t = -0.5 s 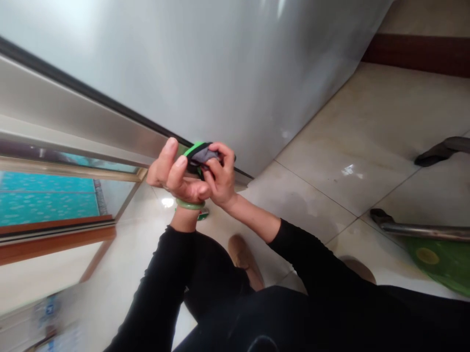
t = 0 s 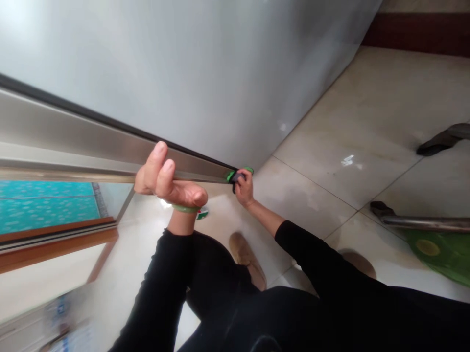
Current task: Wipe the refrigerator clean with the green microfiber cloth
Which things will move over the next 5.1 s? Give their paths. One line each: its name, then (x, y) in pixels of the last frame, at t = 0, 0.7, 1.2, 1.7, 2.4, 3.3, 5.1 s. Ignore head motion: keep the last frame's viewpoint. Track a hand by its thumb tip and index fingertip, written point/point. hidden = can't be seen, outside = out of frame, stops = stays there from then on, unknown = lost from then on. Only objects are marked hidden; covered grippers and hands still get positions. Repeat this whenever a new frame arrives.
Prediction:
green and grey microfiber cloth: (237, 177) (221, 169) (171, 146) hidden hidden hidden hidden
left hand: (193, 159)/(170, 150) (200, 195)/(180, 165) (180, 200)/(156, 176) unknown
right hand: (236, 182)/(234, 183) (222, 169)/(218, 165) (172, 163)/(159, 167) unknown

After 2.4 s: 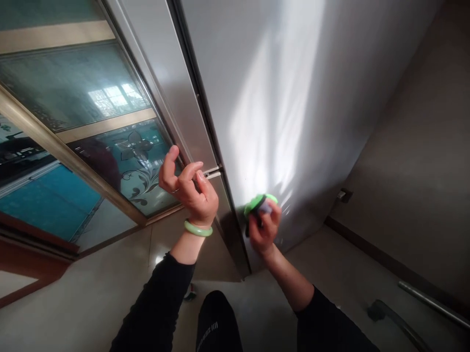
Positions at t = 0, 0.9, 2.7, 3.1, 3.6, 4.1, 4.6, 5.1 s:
green and grey microfiber cloth: (260, 208) (197, 89) (319, 177) (294, 145) (372, 129) (317, 191) outside outside
left hand: (200, 175)/(201, 164) (193, 173)/(189, 163) (206, 177)/(189, 159) (209, 176)/(190, 157) (202, 174)/(187, 159) (200, 171)/(187, 159) (202, 175)/(175, 156) (200, 183)/(172, 158)
right hand: (253, 210)/(250, 201) (181, 111)/(172, 71) (319, 174)/(319, 171) (281, 151)/(293, 133) (370, 106)/(375, 107) (312, 164)/(320, 163) (276, 21)/outside outside

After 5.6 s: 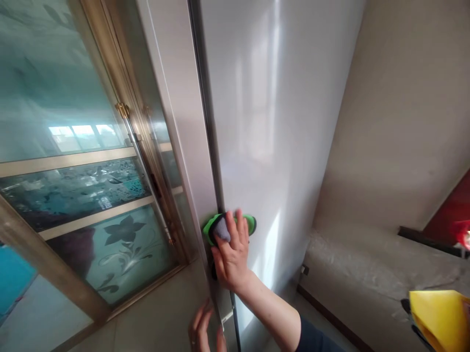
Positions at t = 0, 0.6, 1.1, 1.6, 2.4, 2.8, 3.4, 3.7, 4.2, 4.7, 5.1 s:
green and grey microfiber cloth: (226, 230) outside outside outside outside outside outside outside (217, 111) outside (228, 214)
left hand: (212, 322)/(211, 310) (157, 266)/(152, 233) (176, 159)/(134, 91) (181, 162)/(158, 108) (183, 163)/(156, 107) (182, 162)/(154, 105) (187, 166)/(165, 118) (189, 166)/(169, 121) (185, 171)/(167, 126) outside/(98, 314) outside
right hand: (214, 245)/(208, 238) outside outside outside outside unknown

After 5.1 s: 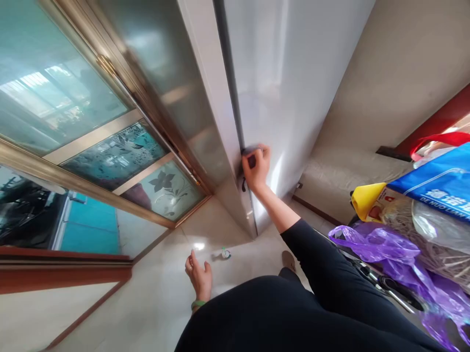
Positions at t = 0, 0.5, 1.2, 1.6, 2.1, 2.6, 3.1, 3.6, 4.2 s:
green and grey microfiber cloth: (249, 163) (253, 194) (254, 210) (254, 214) (252, 216) (267, 239) (252, 221) (248, 214) (244, 201)
left hand: (202, 261)/(193, 250) (202, 274)/(192, 263) (203, 293)/(189, 282) (200, 302)/(185, 290) (199, 310)/(186, 297) (209, 298)/(199, 282) (214, 291)/(202, 274) (217, 289)/(206, 273) (214, 283)/(207, 266)
right hand: (246, 157)/(247, 158) (250, 188)/(251, 189) (254, 207)/(256, 208) (255, 212)/(257, 212) (254, 212)/(254, 213) (267, 229)/(269, 232) (255, 212)/(254, 212) (247, 213)/(245, 208) (243, 203)/(238, 195)

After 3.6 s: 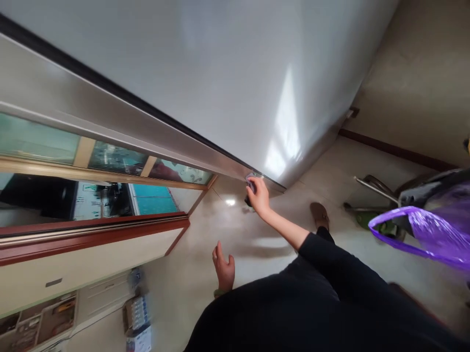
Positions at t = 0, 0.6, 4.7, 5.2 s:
green and grey microfiber cloth: (250, 189) (234, 181) hidden (199, 139)
right hand: (249, 188)/(246, 182) (232, 184)/(226, 175) unknown

